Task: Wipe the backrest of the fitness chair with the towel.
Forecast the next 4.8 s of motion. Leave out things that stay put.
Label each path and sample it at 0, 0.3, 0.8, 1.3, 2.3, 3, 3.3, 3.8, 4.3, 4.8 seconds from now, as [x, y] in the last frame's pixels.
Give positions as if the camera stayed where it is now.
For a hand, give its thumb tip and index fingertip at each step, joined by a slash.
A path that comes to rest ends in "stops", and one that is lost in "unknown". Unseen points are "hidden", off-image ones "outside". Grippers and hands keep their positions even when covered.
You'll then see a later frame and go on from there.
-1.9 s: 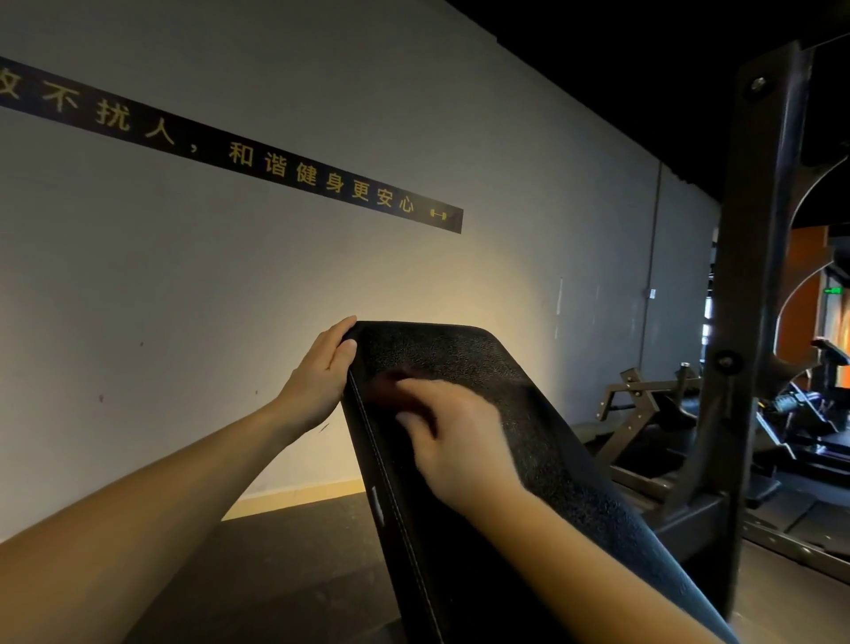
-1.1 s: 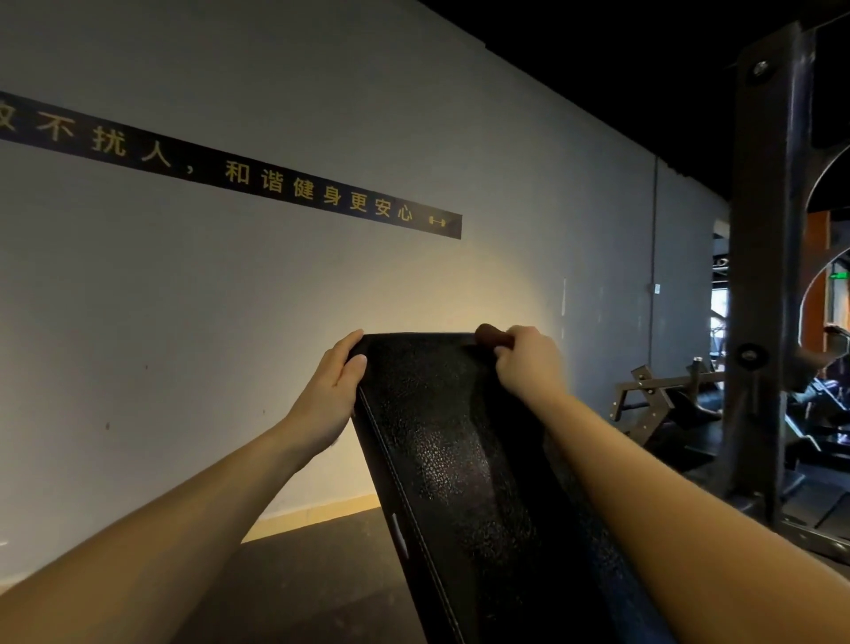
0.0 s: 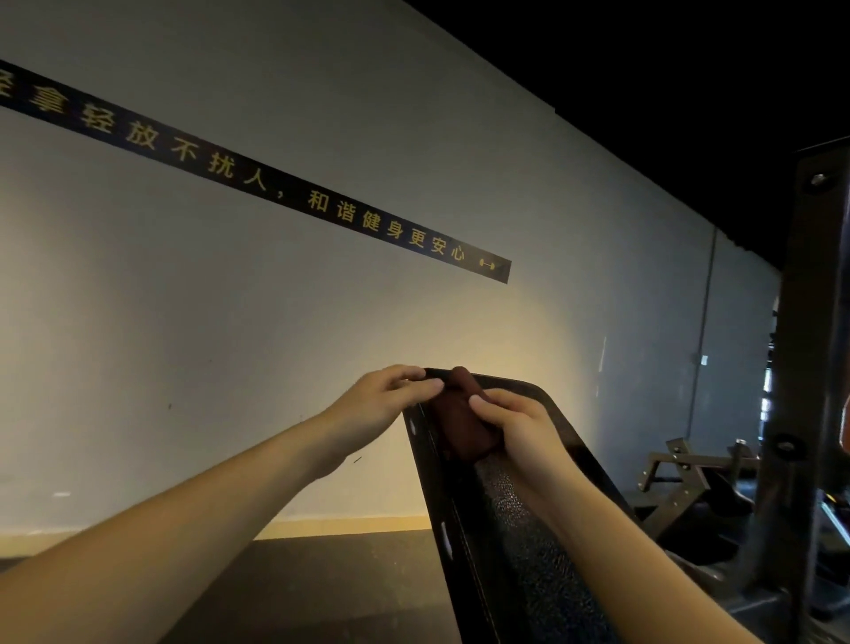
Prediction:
dark red towel: [462, 416] [417, 418] [406, 470] [411, 451] [413, 513] [395, 413] [420, 552] [412, 526] [419, 514] [423, 526]
left hand: [439, 375]/[433, 373] [421, 382]/[416, 384] [414, 427]/[400, 410] [415, 423]/[415, 422] [423, 463]/[432, 455] [403, 389]/[411, 386] [435, 503]/[447, 499] [427, 486]/[436, 479] [433, 477]/[437, 475] [435, 494]/[440, 491]
right hand: [470, 402]/[457, 396] [446, 392]/[445, 384] [439, 404]/[439, 387] [441, 405]/[440, 389] [440, 407]/[439, 391] [441, 406]/[438, 388] [441, 406]/[439, 387] [440, 404]/[438, 384] [477, 496]/[462, 466] [477, 502]/[464, 471]

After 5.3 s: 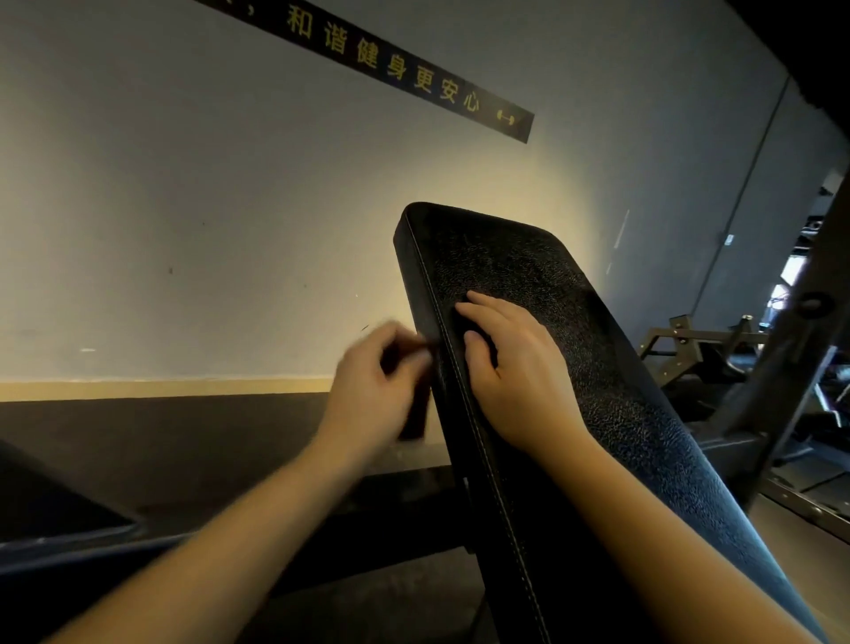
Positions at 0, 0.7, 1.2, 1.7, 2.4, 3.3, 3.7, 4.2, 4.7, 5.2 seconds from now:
dark red towel: [413, 392] [401, 334] [407, 296] [403, 360] [420, 322] [427, 406] [414, 489] outside outside outside
left hand: [426, 351]/[432, 350] [415, 309]/[420, 307] [424, 279]/[426, 275] [409, 312]/[402, 299] [417, 345]/[421, 317] [431, 429]/[442, 406] [420, 439]/[416, 415] [494, 580]/[502, 562] [493, 593]/[499, 587] [504, 604]/[514, 601]
right hand: [472, 332]/[459, 306] [471, 332]/[459, 304] [472, 334]/[461, 306] [475, 334]/[460, 307] [476, 335]/[463, 305] [475, 333]/[462, 307] [520, 405]/[513, 364] [554, 492]/[543, 436] stops

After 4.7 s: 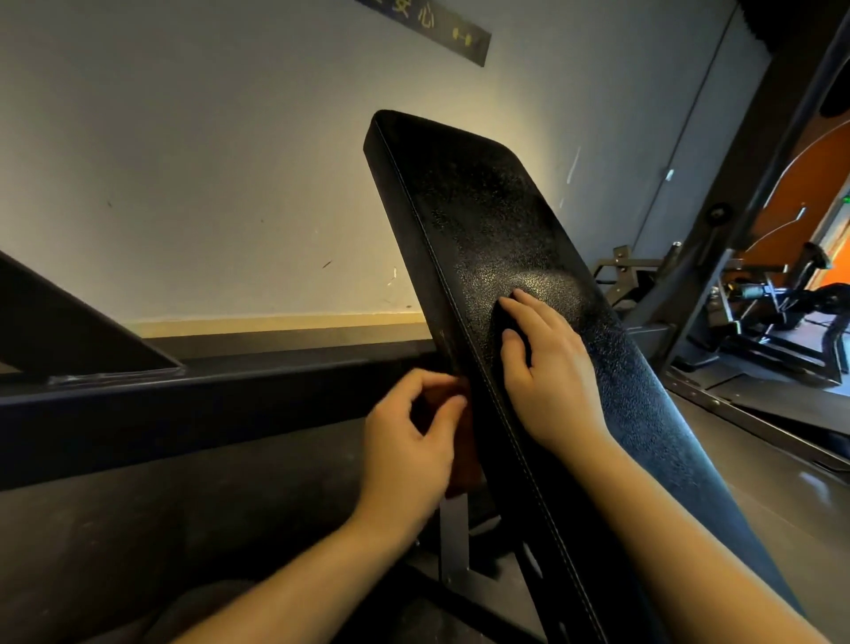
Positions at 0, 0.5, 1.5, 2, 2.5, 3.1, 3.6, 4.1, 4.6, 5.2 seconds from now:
dark red towel: [461, 442] [463, 442] [452, 410] [465, 518] [391, 285] [389, 286] [449, 406] [464, 445] [478, 438] [470, 478]
left hand: [464, 396]/[469, 387] [472, 399]/[479, 391] [459, 370]/[463, 357] [474, 468]/[482, 460] [379, 260]/[366, 250] [386, 267]/[359, 258] [446, 425]/[448, 390] [462, 471]/[464, 440] [488, 469]/[491, 452] [465, 449]/[456, 433]
right hand: [510, 331]/[502, 298] [510, 332]/[503, 297] [511, 331]/[501, 298] [511, 329]/[503, 297] [514, 333]/[505, 302] [515, 334]/[507, 305] [516, 335]/[507, 308] [517, 334]/[506, 307] [517, 335]/[510, 304] [594, 528]/[579, 466]

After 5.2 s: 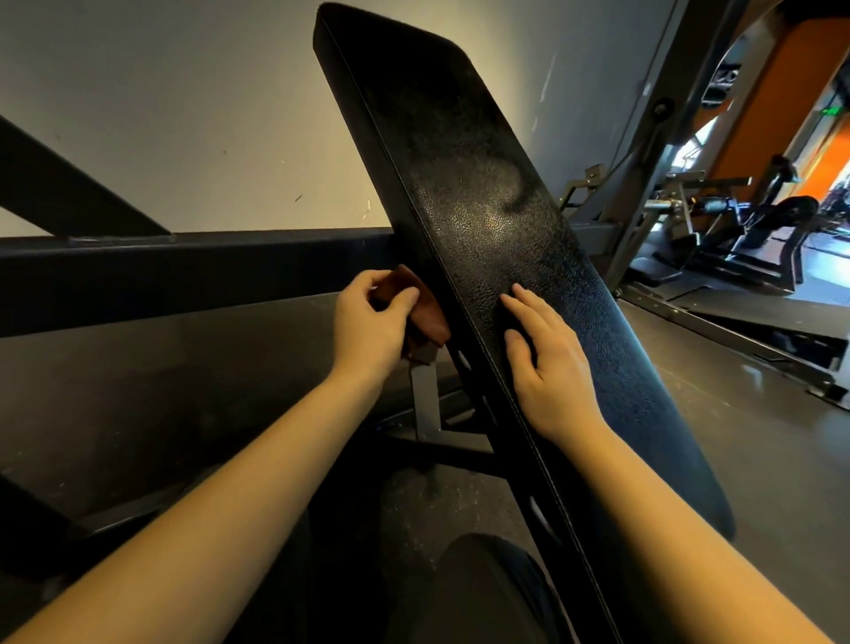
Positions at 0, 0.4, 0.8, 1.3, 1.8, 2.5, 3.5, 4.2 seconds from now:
dark red towel: [418, 312] [451, 374] [479, 427] [480, 427] [475, 413] [453, 345] [436, 304] [446, 355]
left hand: [414, 290]/[406, 278] [449, 350]/[443, 334] [483, 397]/[487, 382] [482, 397]/[479, 386] [472, 383]/[466, 377] [450, 321]/[444, 312] [427, 279]/[419, 273] [438, 325]/[432, 323]

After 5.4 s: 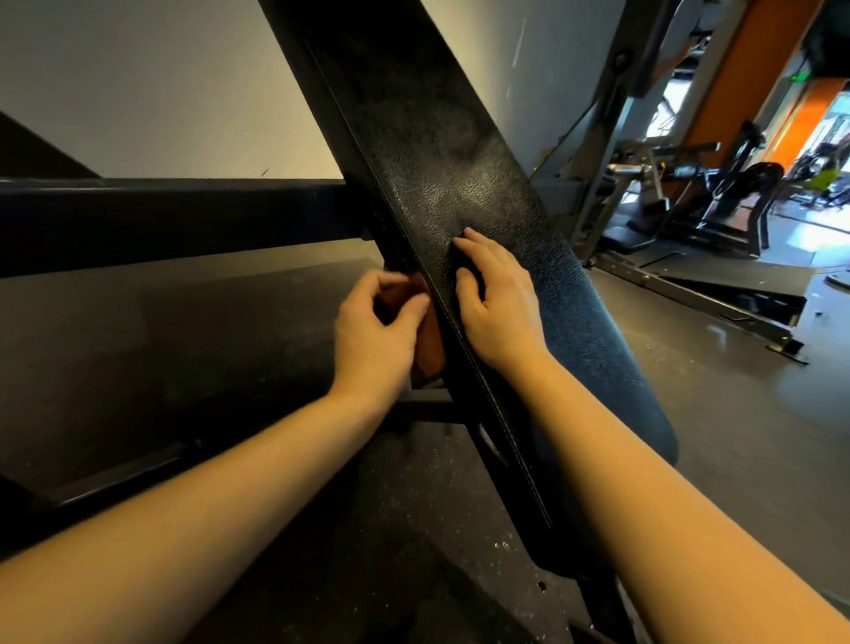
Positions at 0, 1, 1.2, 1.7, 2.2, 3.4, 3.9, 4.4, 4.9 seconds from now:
dark red towel: [425, 332] [461, 396] [505, 491] [510, 503] [487, 456] [446, 400] [441, 373] [459, 410] [500, 485]
left hand: [425, 296]/[415, 290] [455, 365]/[442, 361] [503, 453]/[491, 450] [512, 466]/[504, 463] [486, 416]/[475, 414] [439, 367]/[438, 364] [446, 353]/[444, 340] [464, 380]/[457, 370] [506, 455]/[497, 446]
right hand: [462, 271]/[455, 244] [496, 338]/[490, 303] stops

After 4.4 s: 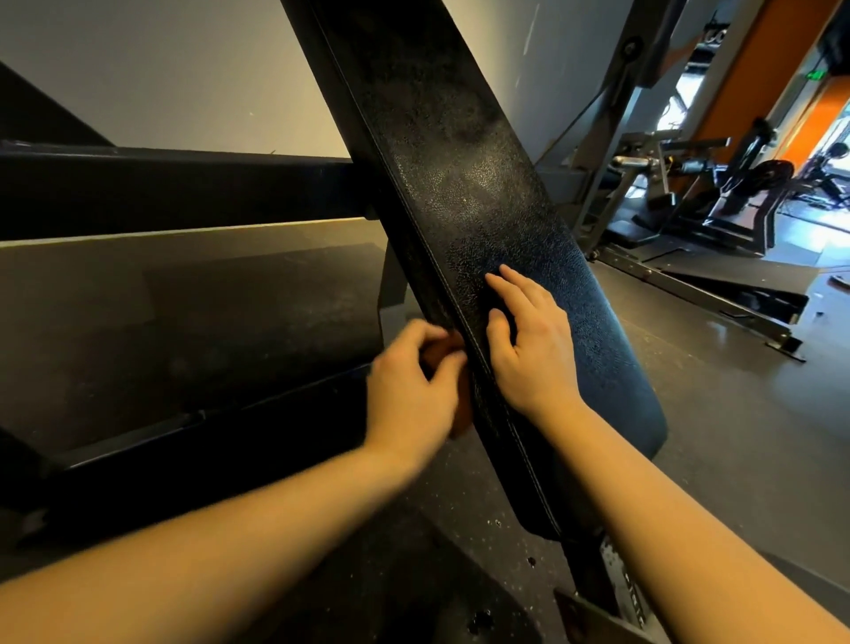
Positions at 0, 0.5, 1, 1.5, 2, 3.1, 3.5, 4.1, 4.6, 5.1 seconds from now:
dark red towel: [456, 382] [492, 453] [472, 429] [495, 473] [351, 232] [415, 321] [496, 463] [490, 430] [454, 380] [502, 488]
left hand: [461, 354]/[454, 344] [498, 426]/[490, 417] [477, 400]/[467, 392] [494, 430]/[485, 422] [320, 207]/[286, 195] [411, 329]/[404, 313] [500, 481]/[500, 453] [488, 413]/[485, 413] [459, 365]/[454, 366] [508, 468]/[496, 462]
right hand: [495, 310]/[488, 276] [494, 311]/[487, 278] [496, 311]/[489, 277] [498, 312]/[491, 278] [497, 310]/[490, 276] [507, 329]/[500, 290] [510, 332]/[507, 301] stops

